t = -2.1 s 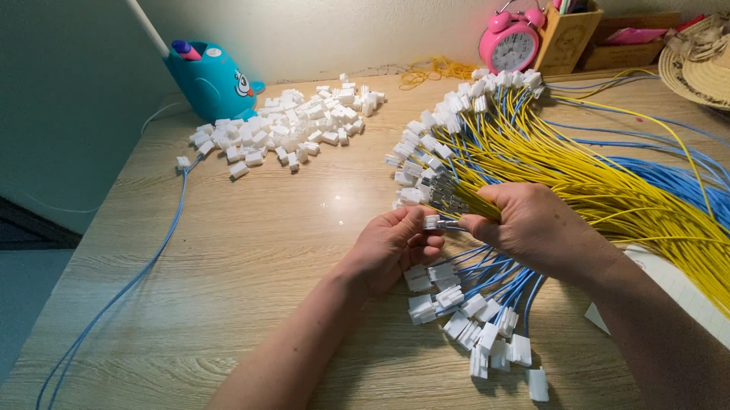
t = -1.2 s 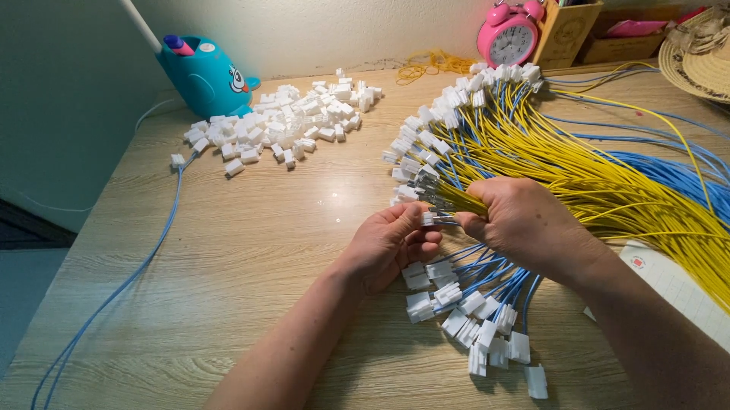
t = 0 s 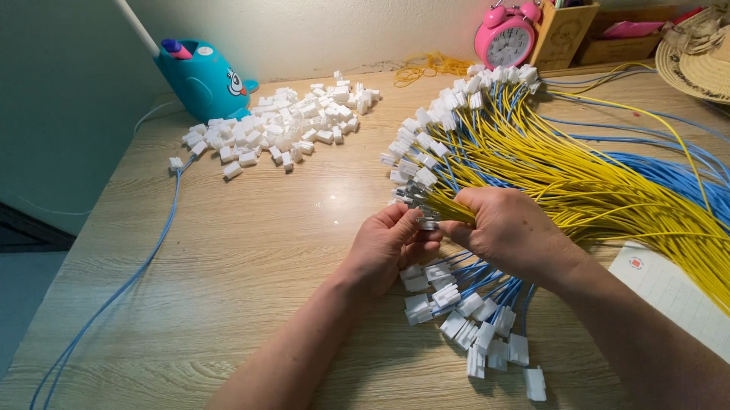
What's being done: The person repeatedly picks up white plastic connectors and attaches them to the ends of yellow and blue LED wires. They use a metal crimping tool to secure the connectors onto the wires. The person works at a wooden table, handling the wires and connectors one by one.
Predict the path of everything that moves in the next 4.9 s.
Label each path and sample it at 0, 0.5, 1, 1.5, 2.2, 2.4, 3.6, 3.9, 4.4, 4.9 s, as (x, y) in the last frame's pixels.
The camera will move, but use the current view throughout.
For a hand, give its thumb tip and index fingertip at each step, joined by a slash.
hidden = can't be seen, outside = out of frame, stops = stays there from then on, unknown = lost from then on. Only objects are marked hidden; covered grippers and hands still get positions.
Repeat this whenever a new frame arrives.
bunch of yellow wires with metal terminals: (449, 207) (444, 204) (437, 210) (444, 195) (458, 184) (460, 187) (467, 182) (472, 181) (483, 182) (481, 182)
white connector with blue wires: (425, 223) (421, 215) (408, 209) (397, 210) hidden hidden hidden hidden hidden hidden
white connector with blue wires: (413, 279) (413, 279) (413, 279) (405, 270) (416, 223) (405, 220) (415, 224) stops
left hand: (418, 210)/(425, 213) (422, 203)/(425, 209) (400, 193)/(402, 185) (413, 272)/(412, 262) (420, 215)/(424, 206) (409, 211)/(413, 202) (418, 219)/(422, 204) (415, 218)/(419, 205) (410, 210)/(416, 209) (417, 225)/(422, 213)
right hand: (447, 219)/(453, 224) (436, 215)/(444, 224) (435, 230)/(440, 235) (430, 208)/(431, 220) (436, 200)/(439, 209) (442, 209)/(452, 226) (453, 203)/(457, 210) (457, 204)/(460, 208) (465, 210)/(471, 213) (464, 205)/(484, 218)

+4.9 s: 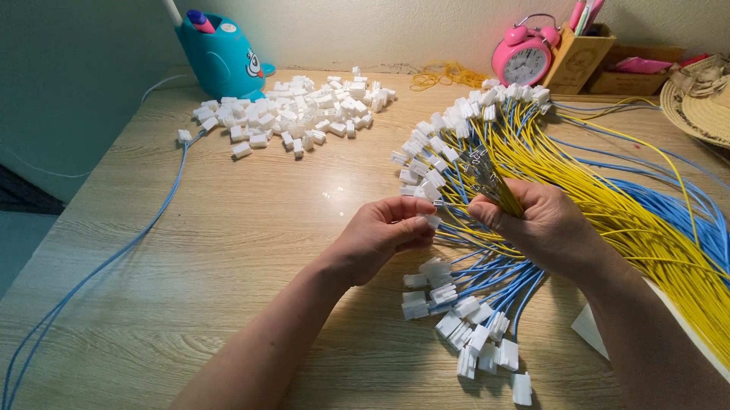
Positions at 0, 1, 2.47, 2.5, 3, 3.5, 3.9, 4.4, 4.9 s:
bunch of yellow wires with metal terminals: (495, 188) (488, 198) (462, 203) (461, 202) (455, 206) (460, 202) (464, 193) (485, 182) (469, 206)
white connector with blue wires: (431, 221) (426, 215) (434, 214) (434, 212) (413, 224) (413, 224) (413, 224) hidden hidden
white connector with blue wires: (436, 271) (436, 271) (436, 271) (436, 271) (436, 271) (444, 269) (439, 254) (428, 235) hidden
left hand: (426, 223)/(431, 212) (420, 216)/(416, 208) (429, 210)/(427, 205) (428, 208)/(427, 203) (406, 206)/(408, 201) (451, 278)/(448, 262) (450, 265)/(449, 251) (438, 233)/(448, 221) (447, 233)/(451, 225)
right hand: (476, 207)/(493, 223) (477, 215)/(482, 226) (450, 219)/(466, 233) (450, 217)/(464, 233) (443, 224)/(447, 240) (447, 222)/(446, 232) (450, 214)/(447, 222) (469, 201)/(473, 213) (463, 219)/(467, 238)

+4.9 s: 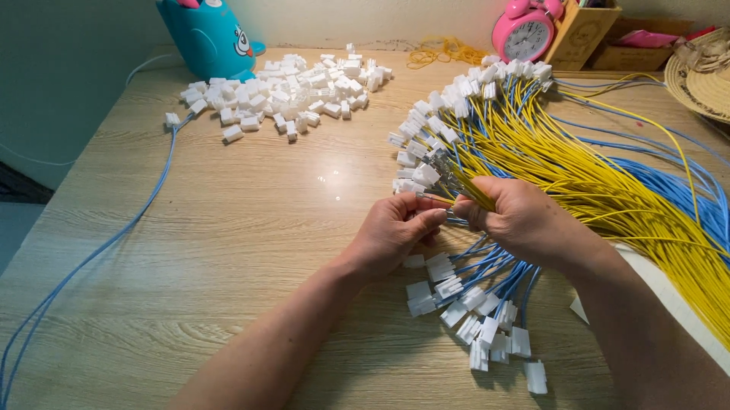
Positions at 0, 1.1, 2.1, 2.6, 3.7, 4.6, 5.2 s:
bunch of yellow wires with metal terminals: (468, 187) (481, 190) (464, 195) (450, 202) (460, 175) (459, 172) (633, 277)
white connector with blue wires: hidden (440, 215) (441, 212) (443, 217) hidden (409, 205) (409, 205)
left hand: (444, 215)/(449, 206) (430, 214)/(442, 200) (435, 211)/(443, 204) (438, 218)/(445, 212) (442, 226)/(444, 220) (486, 248)/(464, 266) unknown
right hand: (461, 200)/(465, 220) (484, 215)/(484, 220) (478, 212)/(474, 217) (456, 215)/(451, 222) (443, 188)/(447, 200) (436, 184)/(442, 197) (581, 283)/(575, 286)

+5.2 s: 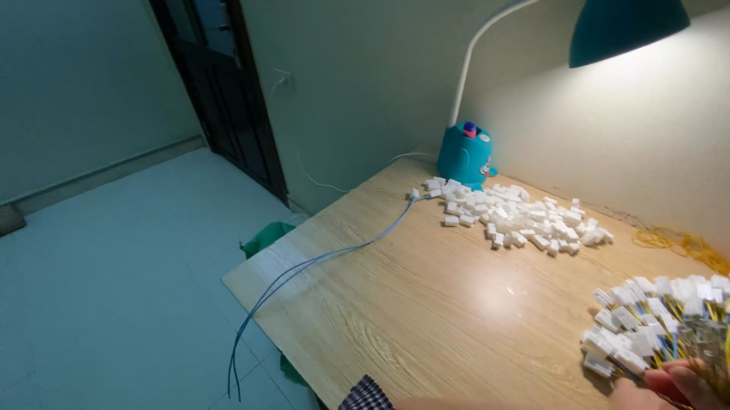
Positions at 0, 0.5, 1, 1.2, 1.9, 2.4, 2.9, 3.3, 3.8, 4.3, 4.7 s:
bunch of yellow wires with metal terminals: (714, 353) (634, 296) (540, 260) (537, 259) (544, 253) (546, 260) (575, 268) (581, 264) (577, 269) (576, 267) (570, 267)
white connector with blue wires: hidden hidden (486, 264) (485, 263) (490, 256) (490, 260) (488, 266) (493, 266) (498, 265) (502, 271) (503, 273)
right hand: (651, 352)/(643, 354) (601, 310)/(592, 311) (513, 273)/(519, 286) (513, 264)/(518, 283) (526, 260)/(528, 281) (518, 268)/(522, 271) (550, 277)/(576, 303) (551, 272)/(577, 299) (555, 282)/(595, 308) (560, 283)/(589, 306) (556, 286)/(594, 310)

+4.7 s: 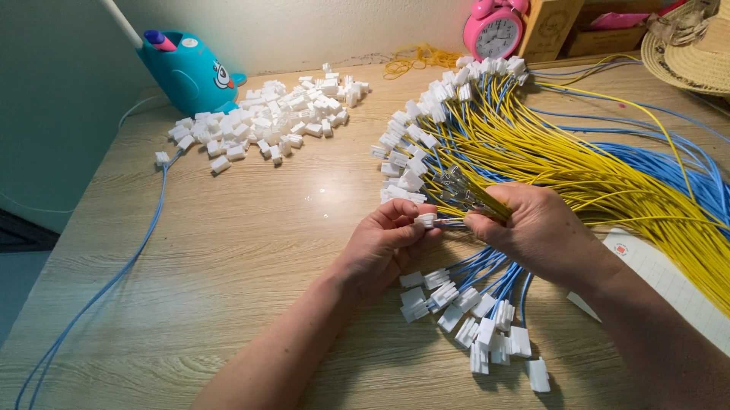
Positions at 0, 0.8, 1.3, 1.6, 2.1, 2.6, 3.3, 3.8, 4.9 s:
bunch of yellow wires with metal terminals: (480, 198) (473, 204) (467, 206) (475, 196) (466, 201) (456, 210) (466, 201) (463, 207) (450, 213)
left hand: (422, 225)/(418, 217) (420, 221)/(417, 206) (422, 224)/(420, 205) (422, 224)/(421, 205) (421, 223)/(421, 204) (419, 219)/(423, 203) (421, 221)/(432, 204) (420, 221)/(430, 202) (425, 221)/(431, 209)
right hand: (471, 220)/(506, 234) (463, 215)/(482, 234) (461, 216)/(472, 225) (465, 214)/(475, 230) (463, 216)/(474, 230) (458, 220)/(457, 221) (464, 217)/(467, 226) (464, 223)/(467, 233) (451, 226)/(444, 227)

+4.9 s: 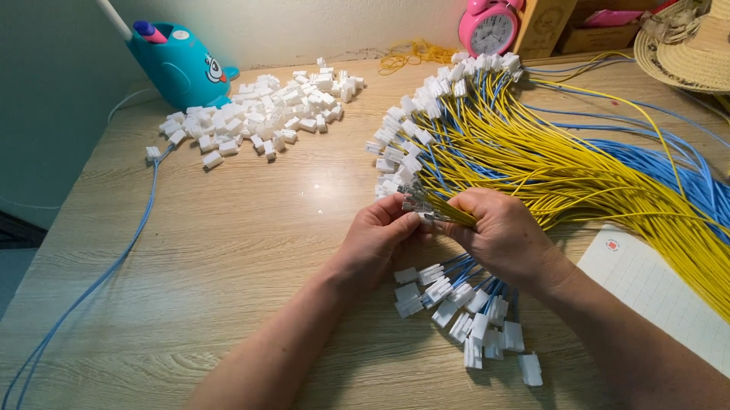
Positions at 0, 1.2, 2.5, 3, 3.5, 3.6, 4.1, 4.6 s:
bunch of yellow wires with metal terminals: (445, 208) (462, 213) (465, 190) (467, 204) (463, 201) stops
white connector with blue wires: (423, 216) (413, 193) (410, 199) stops
white connector with blue wires: (406, 276) (406, 276) (399, 235) (404, 212) (406, 221) (407, 222) (408, 222) (414, 223)
left hand: (420, 217)/(426, 204) (404, 188)/(416, 179) (413, 239)/(419, 226) (400, 210)/(412, 199) (406, 226)/(416, 210) (407, 228)/(417, 212) (409, 228)/(417, 208) (408, 222)/(420, 212)
right hand: (446, 221)/(439, 222) (439, 219)/(444, 223) (442, 205)/(450, 220) (446, 215)/(457, 234) (452, 207)/(461, 224) stops

